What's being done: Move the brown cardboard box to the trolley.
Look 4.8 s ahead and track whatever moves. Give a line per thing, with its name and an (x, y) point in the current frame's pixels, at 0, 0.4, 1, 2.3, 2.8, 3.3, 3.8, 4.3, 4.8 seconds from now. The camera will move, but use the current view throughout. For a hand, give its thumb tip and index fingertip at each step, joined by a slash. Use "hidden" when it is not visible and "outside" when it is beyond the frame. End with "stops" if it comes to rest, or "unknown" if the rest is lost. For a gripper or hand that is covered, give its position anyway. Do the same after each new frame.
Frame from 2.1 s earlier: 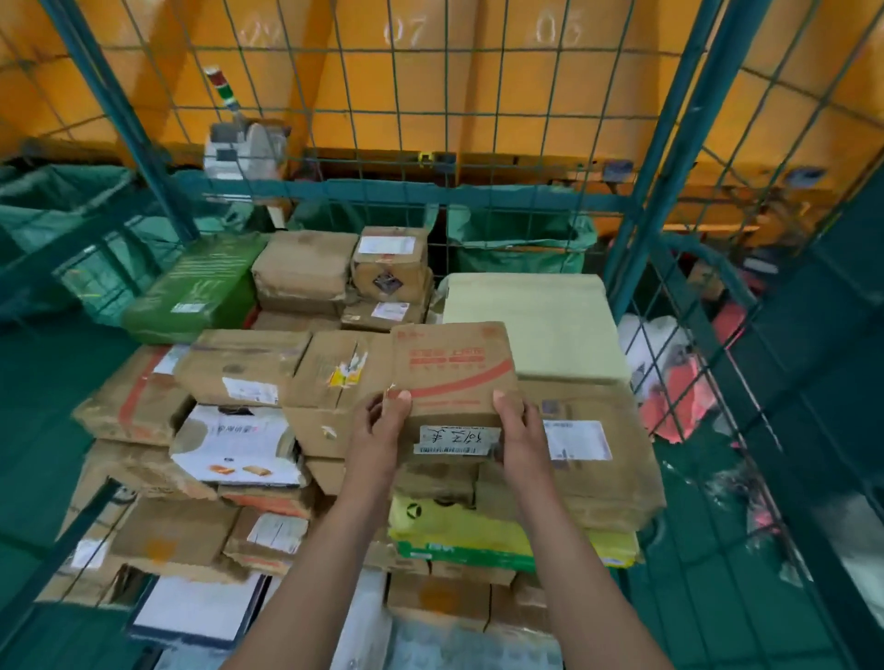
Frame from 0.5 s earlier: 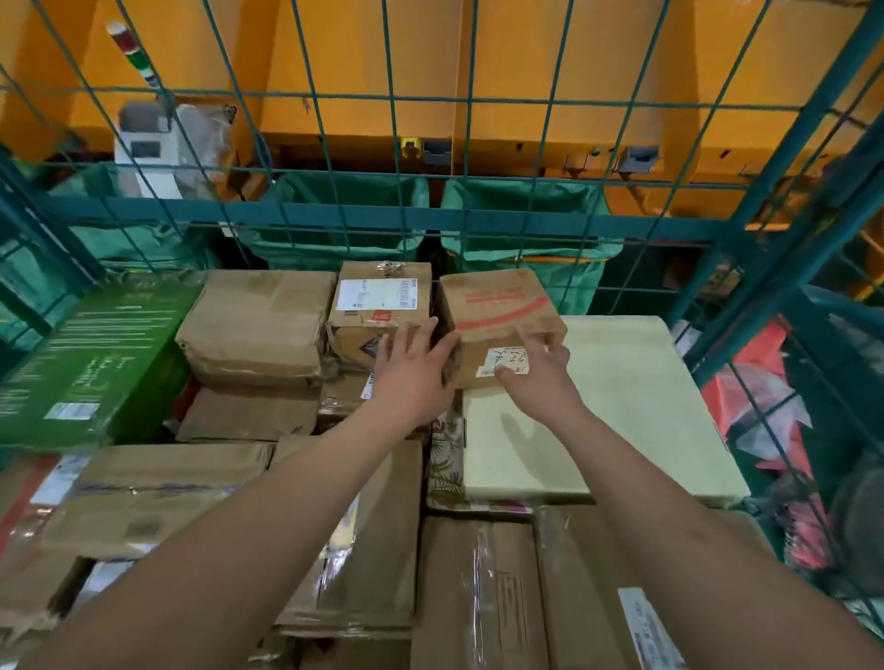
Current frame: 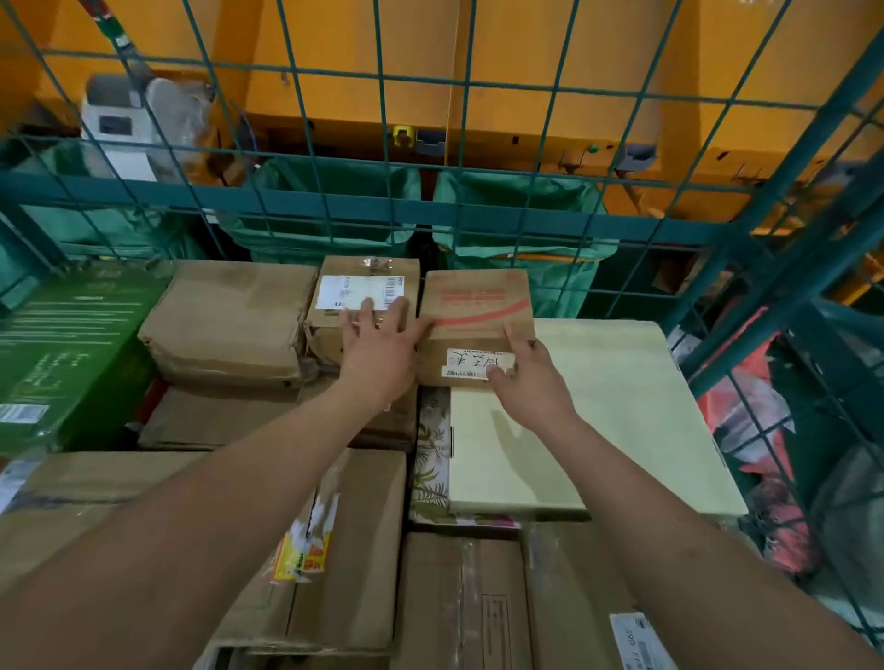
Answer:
left hand: (412, 352)/(432, 307) (444, 344)/(441, 316) (430, 501)/(422, 461) unknown
right hand: (493, 361)/(510, 319) (495, 369)/(509, 320) (484, 522)/(485, 474) unknown

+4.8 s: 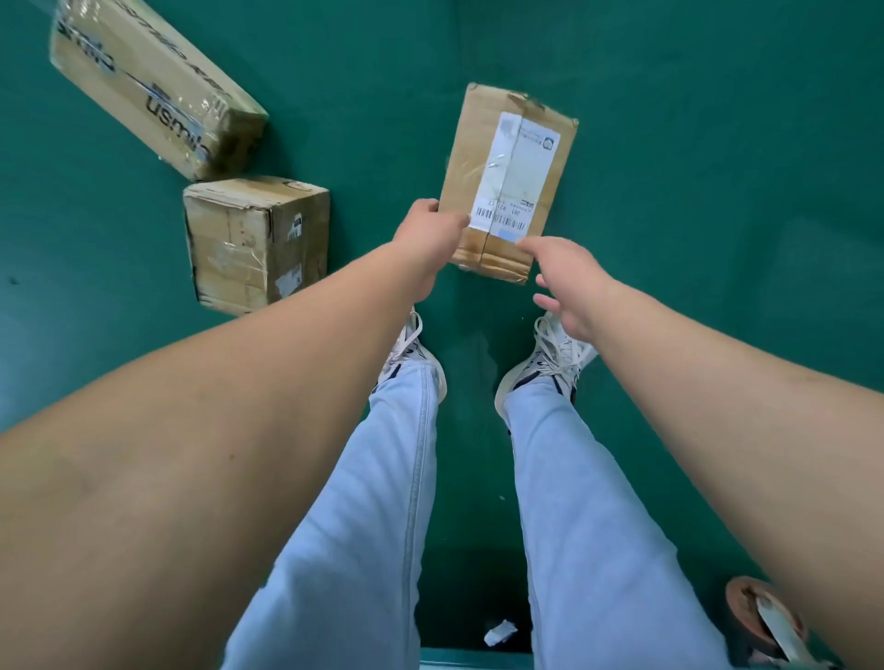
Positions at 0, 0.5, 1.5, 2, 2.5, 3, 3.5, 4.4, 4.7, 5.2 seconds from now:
brown cardboard box with white shipping label: (507, 182) outside hidden hidden outside outside outside outside outside outside
left hand: (458, 221)/(440, 213) outside/(711, 196) unknown
right hand: (525, 242)/(528, 244) outside unknown

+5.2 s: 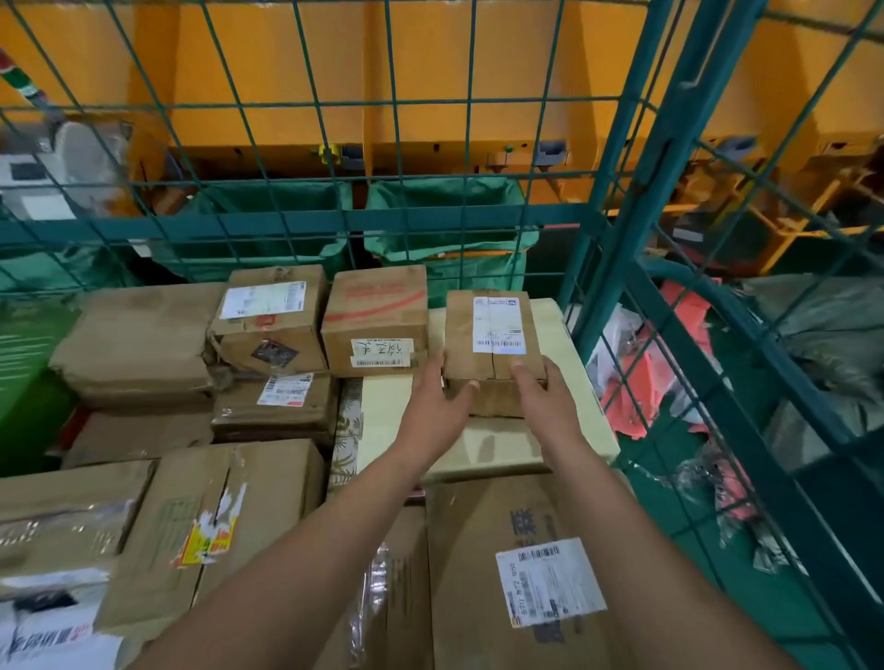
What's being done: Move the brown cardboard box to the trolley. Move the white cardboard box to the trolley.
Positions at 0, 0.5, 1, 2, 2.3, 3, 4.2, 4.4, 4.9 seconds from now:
brown cardboard box with white shipping label: (493, 348) (504, 315) (493, 309) (482, 308) (478, 309) (478, 309) hidden hidden hidden
left hand: (476, 378)/(450, 345) (478, 357)/(485, 323) (461, 359)/(481, 328) (456, 351)/(464, 308) (465, 386)/(459, 352) outside unknown
right hand: (518, 360)/(524, 353) (499, 367)/(500, 368) (534, 322)/(574, 304) (501, 340)/(517, 334) (474, 375)/(483, 374) outside unknown

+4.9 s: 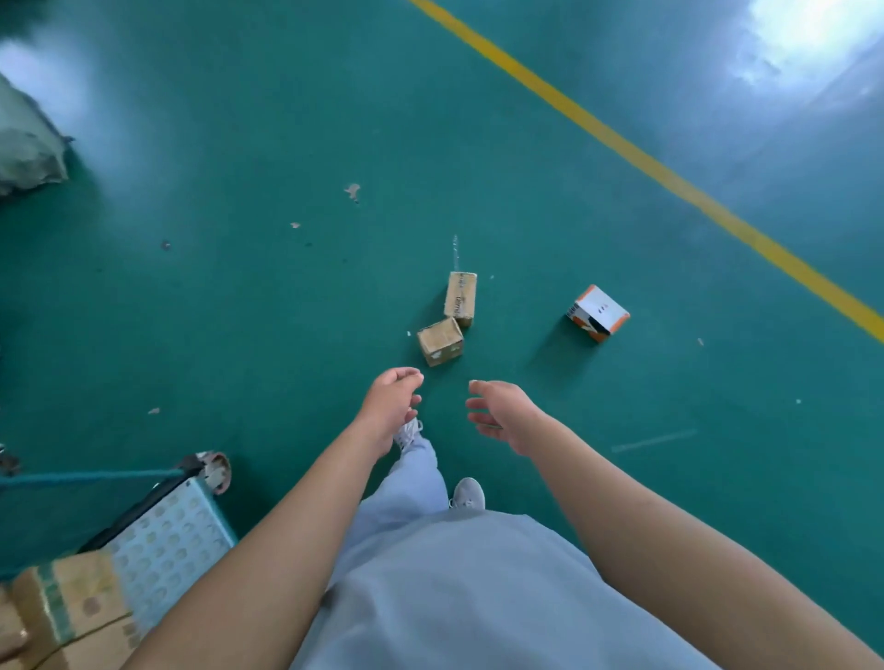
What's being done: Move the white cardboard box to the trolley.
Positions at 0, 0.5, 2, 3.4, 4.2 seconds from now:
white cardboard box with orange edges: (598, 314) (598, 314) (598, 314) (615, 284) (618, 184)
left hand: (417, 377)/(422, 377) (462, 273)/(465, 276) (651, 262)/(657, 261) (617, 249)/(589, 271) (621, 152)/(597, 179)
right hand: (472, 383)/(472, 392) (513, 288)/(511, 300) (705, 305)/(695, 312) (644, 265)/(644, 284) (681, 135)/(671, 167)

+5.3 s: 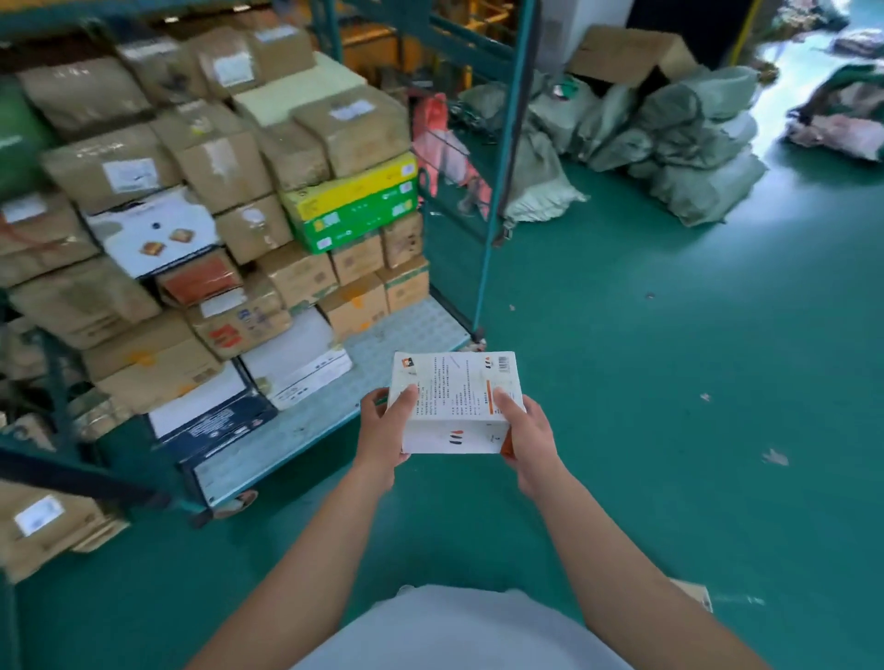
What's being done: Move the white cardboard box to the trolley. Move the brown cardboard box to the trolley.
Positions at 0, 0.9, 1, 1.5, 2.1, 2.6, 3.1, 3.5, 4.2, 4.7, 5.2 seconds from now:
white cardboard box with orange edges: (456, 401) (358, 235) (350, 227) (300, 187) (184, 106) (116, 70) (77, 97) (79, 111) stops
left hand: (414, 389)/(395, 393) (324, 233)/(307, 246) (317, 222)/(299, 235) (266, 184)/(251, 200) (140, 101)/(132, 116) (76, 67)/(70, 79) (51, 102)/(18, 94) (69, 121)/(47, 114) (86, 104)/(64, 101) (161, 109)/(164, 112) (320, 148)/(322, 145)
right hand: (494, 393)/(503, 396) (383, 219)/(393, 225) (374, 210)/(385, 217) (321, 161)/(331, 180) (198, 79)/(224, 107) (145, 56)/(150, 65) (114, 89)/(114, 87) (113, 109)/(106, 96) (108, 104)/(114, 96) (182, 104)/(183, 106) (344, 146)/(344, 156)

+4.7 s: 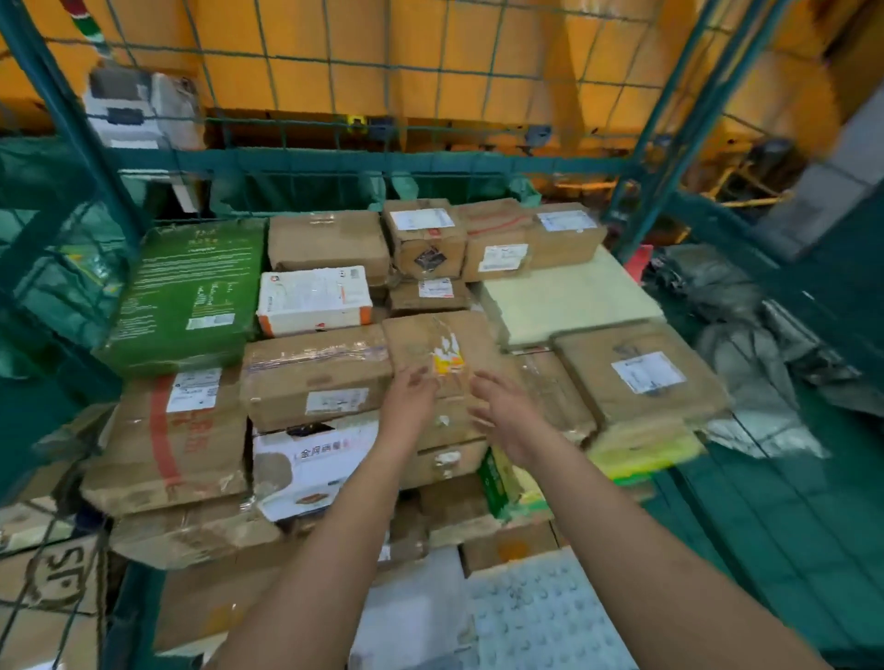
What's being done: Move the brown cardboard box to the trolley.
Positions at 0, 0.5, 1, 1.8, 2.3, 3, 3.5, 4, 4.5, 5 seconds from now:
left hand: (435, 377)/(433, 369) (692, 593)/(703, 599) outside outside unknown
right hand: (467, 382)/(465, 377) (757, 636)/(730, 621) outside outside unknown

